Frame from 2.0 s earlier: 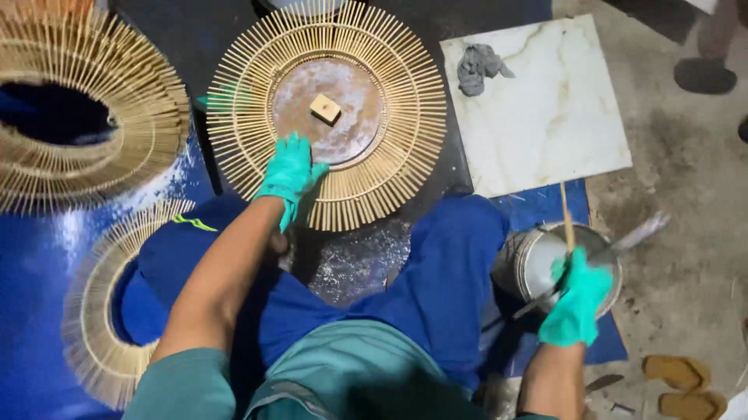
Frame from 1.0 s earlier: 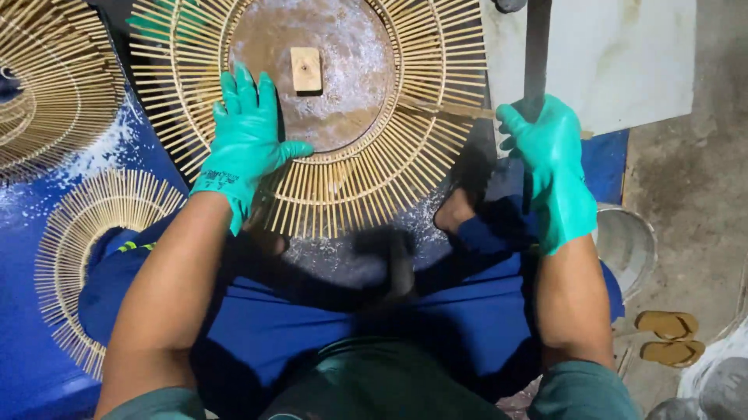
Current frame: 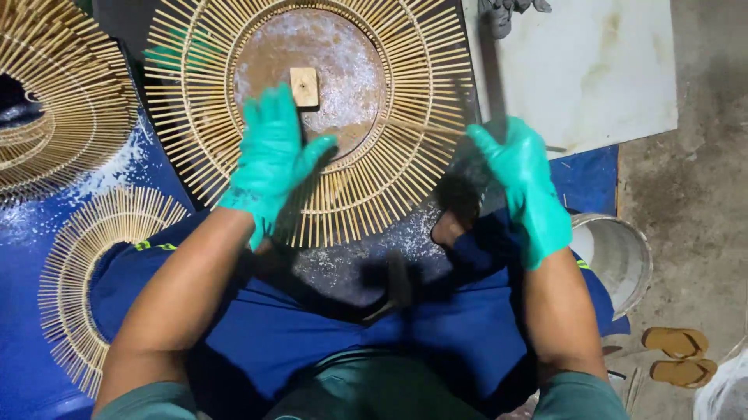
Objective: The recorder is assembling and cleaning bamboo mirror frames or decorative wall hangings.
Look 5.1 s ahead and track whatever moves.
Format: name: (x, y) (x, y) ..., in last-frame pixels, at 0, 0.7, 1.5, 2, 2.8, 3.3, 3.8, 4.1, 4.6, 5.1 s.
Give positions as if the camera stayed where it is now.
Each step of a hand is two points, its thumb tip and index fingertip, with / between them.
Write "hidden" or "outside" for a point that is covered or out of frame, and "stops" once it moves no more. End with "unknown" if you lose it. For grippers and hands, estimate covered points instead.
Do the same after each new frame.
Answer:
round bamboo sunburst frame: (307, 86) (307, 95) (303, 95) (311, 99) (311, 101) (310, 101) (302, 100) (304, 100) (309, 113) (313, 107)
round turntable with wooden block: (306, 86) (309, 94) (306, 90) (314, 94) (314, 97) (314, 97) (309, 95) (310, 95) (315, 113) (319, 108)
long dark metal blade: (493, 99) (487, 123) (535, 208) (524, 213) (517, 131) (512, 134) (522, 166) (521, 192) (565, 126) (521, 129)
thin bamboo stick: (473, 135) (470, 146) (432, 149) (430, 190) (476, 148) (471, 158) (421, 183) (424, 182) (494, 143) (475, 148)
left hand: (334, 143)/(298, 104) (333, 155)/(280, 93) (332, 160)/(281, 92) (332, 155)/(284, 83) (333, 164)/(279, 89) (329, 164)/(285, 90) (334, 161)/(277, 85) (330, 162)/(279, 84) (324, 171)/(289, 92) (333, 164)/(294, 82)
right hand: (473, 131)/(487, 132) (466, 136)/(472, 148) (451, 169)/(449, 148) (446, 188)/(443, 182) (482, 144)/(497, 153) (472, 152)/(482, 162) (459, 161)/(456, 166) (447, 168)/(443, 165) (498, 136)/(502, 143) (478, 145)/(491, 148)

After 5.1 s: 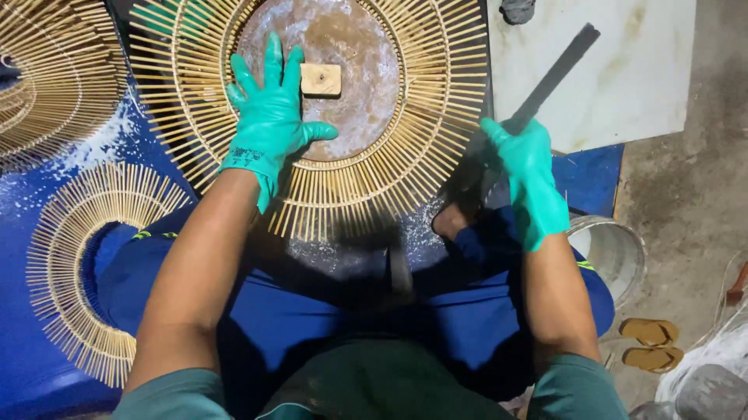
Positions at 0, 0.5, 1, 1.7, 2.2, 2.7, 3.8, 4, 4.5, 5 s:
round turntable with wooden block: (320, 78) (315, 76) (321, 74) (314, 74) (312, 66) (310, 80) (312, 69) (311, 74) (317, 78) (317, 74)
long dark metal blade: (532, 107) (567, 80) (531, 106) (508, 176) (448, 233) (452, 211) (484, 200) (480, 197) (469, 220) (536, 113)
thin bamboo stick: (482, 126) (509, 108) (488, 127) (483, 156) (440, 194) hidden (450, 195) (446, 200) (434, 213) (498, 130)
left hand: (334, 139)/(292, 47) (333, 132)/(290, 50) (332, 133)/(299, 40) (336, 132)/(284, 41) (335, 127)/(279, 38) (335, 138)/(278, 51) (328, 128)/(292, 52) (335, 136)/(288, 53) (329, 142)/(298, 53) (339, 141)/(285, 54)
right hand: (486, 123)/(498, 127) (512, 104)/(522, 111) (493, 121)/(506, 127) (498, 155)/(500, 138) (447, 212)/(440, 194) (451, 192)/(444, 174) (470, 191)/(477, 169) (473, 176)/(473, 161) (463, 199)/(476, 170) (497, 128)/(559, 102)

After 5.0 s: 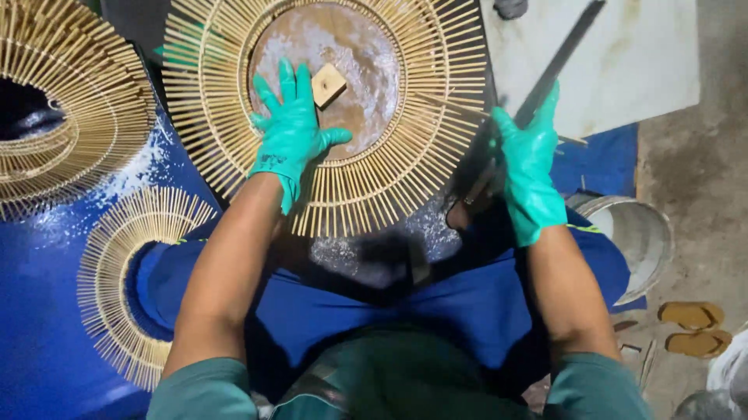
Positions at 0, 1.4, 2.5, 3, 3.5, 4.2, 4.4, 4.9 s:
long dark metal blade: (535, 99) (467, 217) (519, 92) (521, 96) (527, 98) (520, 98) (526, 96) (584, 109)
thin bamboo stick: (500, 119) hidden (494, 118) (499, 110) (505, 113) (502, 123) (507, 115) (516, 122)
left hand: (351, 142)/(298, 67) (351, 143)/(292, 71) (344, 135)/(303, 54) (349, 139)/(307, 67) (339, 145)/(313, 68) (347, 147)/(318, 65) (351, 145)/(312, 69) (344, 140)/(302, 69)
right hand: (499, 118)/(556, 86) (465, 195)/(460, 174) (492, 115)/(511, 116) (497, 106)/(523, 105) (500, 112)/(520, 114) (495, 120)/(517, 125) (500, 114)/(521, 115) (516, 120)/(535, 116)

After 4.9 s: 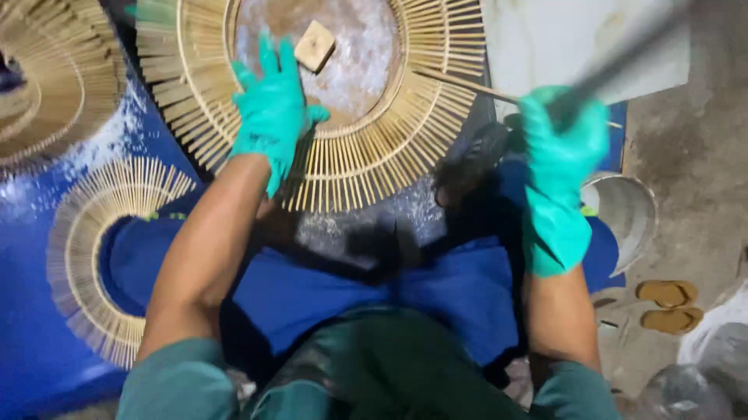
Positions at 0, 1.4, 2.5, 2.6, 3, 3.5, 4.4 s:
long dark metal blade: (590, 87) (484, 220) (511, 218) (496, 203) (545, 95) (522, 99) (534, 89)
thin bamboo stick: (514, 100) (403, 187) (427, 179) (431, 170) (500, 108) (475, 113) (489, 107)
left hand: (327, 117)/(280, 33) (329, 113)/(282, 32) (308, 122)/(288, 45) (305, 122)/(288, 47) (320, 117)/(277, 39) (326, 118)/(289, 31) (329, 122)/(302, 33)
right hand: (515, 98)/(535, 95) (418, 180)/(418, 169) (441, 178)/(441, 164) (443, 177)/(441, 164) (498, 104)/(506, 108) (480, 107)/(483, 114) (492, 101)/(503, 104)

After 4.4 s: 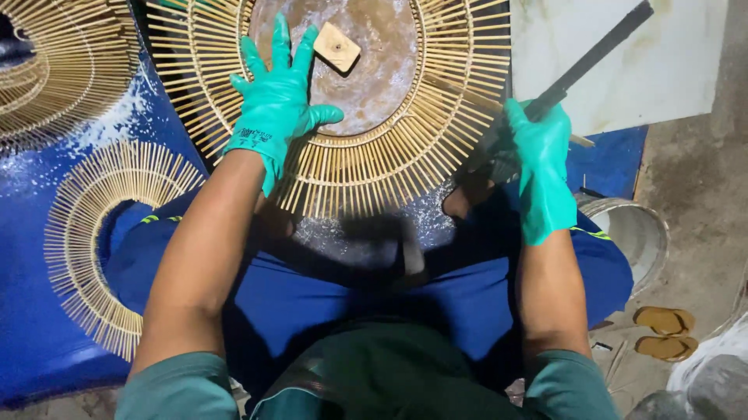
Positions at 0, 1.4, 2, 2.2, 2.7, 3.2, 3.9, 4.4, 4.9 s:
round bamboo sunburst frame: (331, 51) (321, 32) (312, 40) (317, 37) (327, 38) (323, 29) (340, 48) (340, 46) (329, 41)
round turntable with wooden block: (337, 47) (337, 21) (334, 23) (331, 23) (335, 30) (328, 28) (339, 49) (338, 46) (333, 39)
long dark metal blade: (556, 93) (623, 184) (464, 212) (482, 215) (510, 206) (607, 115) (548, 79) (556, 71) (547, 95)
thin bamboo stick: (506, 111) (522, 120) (411, 165) (430, 158) (472, 151) (525, 106) (506, 95) (513, 91) (507, 100)
left hand: (338, 123)/(312, 27) (331, 105)/(294, 24) (331, 101)/(294, 28) (331, 106)/(294, 33) (324, 114)/(297, 36) (301, 91)/(298, 33) (335, 120)/(318, 28) (340, 119)/(321, 33) (347, 112)/(313, 23)
right hand: (511, 105)/(521, 107) (529, 149)/(527, 135) (414, 177)/(412, 168) (431, 175)/(430, 166) (464, 173)/(466, 157) (527, 117)/(528, 113) (510, 91)/(521, 94) (516, 85)/(532, 87) (528, 92)/(546, 76)

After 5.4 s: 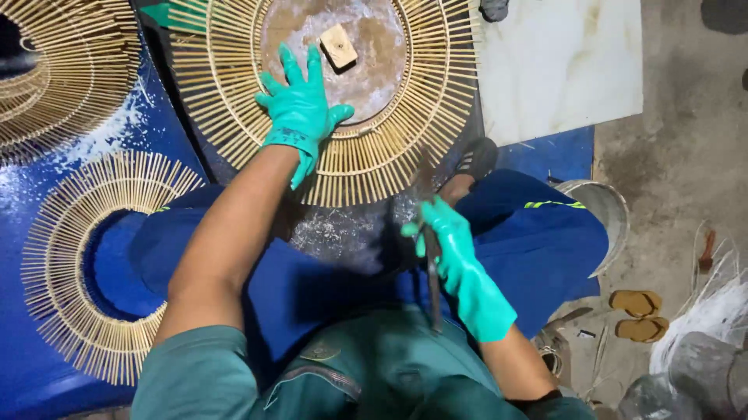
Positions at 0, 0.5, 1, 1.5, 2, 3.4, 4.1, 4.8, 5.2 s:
round bamboo sunburst frame: (328, 52) (327, 57) (333, 70) (333, 42) (369, 72) (377, 46) (347, 51) (351, 51) (349, 45)
round turntable with wooden block: (338, 47) (334, 56) (330, 71) (311, 39) (334, 61) (355, 54) (355, 54) (346, 52) (342, 47)
long dark metal blade: (430, 239) (446, 229) (449, 215) outside (599, 226) (554, 108) (514, 89) (506, 94) (463, 89)
thin bamboo stick: hidden hidden hidden hidden (566, 207) (573, 184) stops
left hand: (350, 114)/(311, 44) (339, 120)/(313, 47) (339, 128)/(315, 47) (365, 155)/(332, 93) (354, 189)/(376, 158) (235, 122)/(227, 104) (242, 121)/(194, 108) (334, 127)/(287, 54) (367, 129)/(306, 79)
right hand: (433, 207)/(426, 198) (442, 203)/(436, 188) (446, 195)/(437, 178) outside (603, 214)/(606, 214) (531, 97)/(523, 101) (488, 83)/(486, 90) (498, 92)/(509, 87) (474, 88)/(472, 64)

